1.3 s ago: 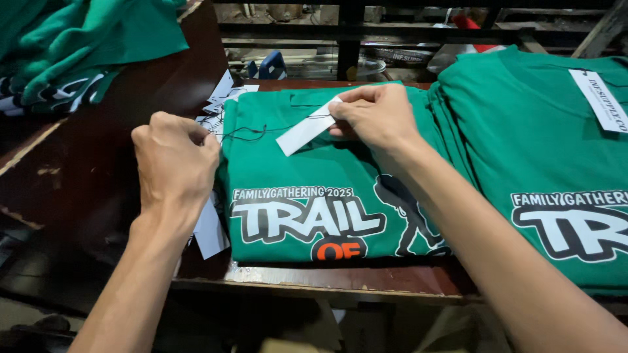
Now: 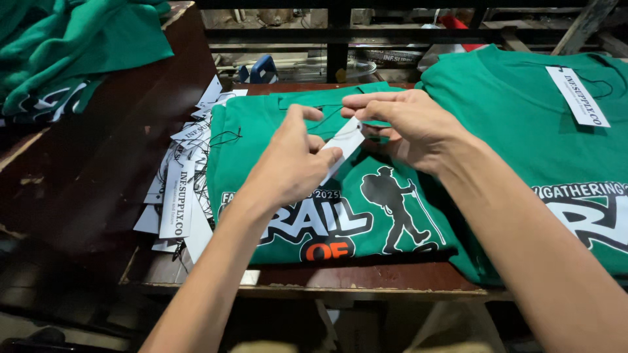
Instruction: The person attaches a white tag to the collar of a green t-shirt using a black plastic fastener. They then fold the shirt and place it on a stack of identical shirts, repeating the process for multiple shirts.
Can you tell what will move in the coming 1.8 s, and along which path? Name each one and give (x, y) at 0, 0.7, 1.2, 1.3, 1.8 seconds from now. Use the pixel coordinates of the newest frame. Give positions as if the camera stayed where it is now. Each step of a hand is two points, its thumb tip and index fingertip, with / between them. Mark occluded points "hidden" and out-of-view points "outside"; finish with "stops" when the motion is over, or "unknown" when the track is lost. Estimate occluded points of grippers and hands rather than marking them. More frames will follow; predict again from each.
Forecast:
white hang tag with black string: (341, 147) (330, 151) (342, 146) (326, 167) (316, 173)
left hand: (335, 156)/(320, 123) (325, 148)/(324, 134) (350, 150)/(346, 143) (354, 147)/(346, 145) (344, 138)/(343, 145)
right hand: (359, 117)/(346, 103) (354, 104)/(358, 94) (353, 94)/(357, 82) (354, 94)/(358, 82) (348, 91)/(350, 83)

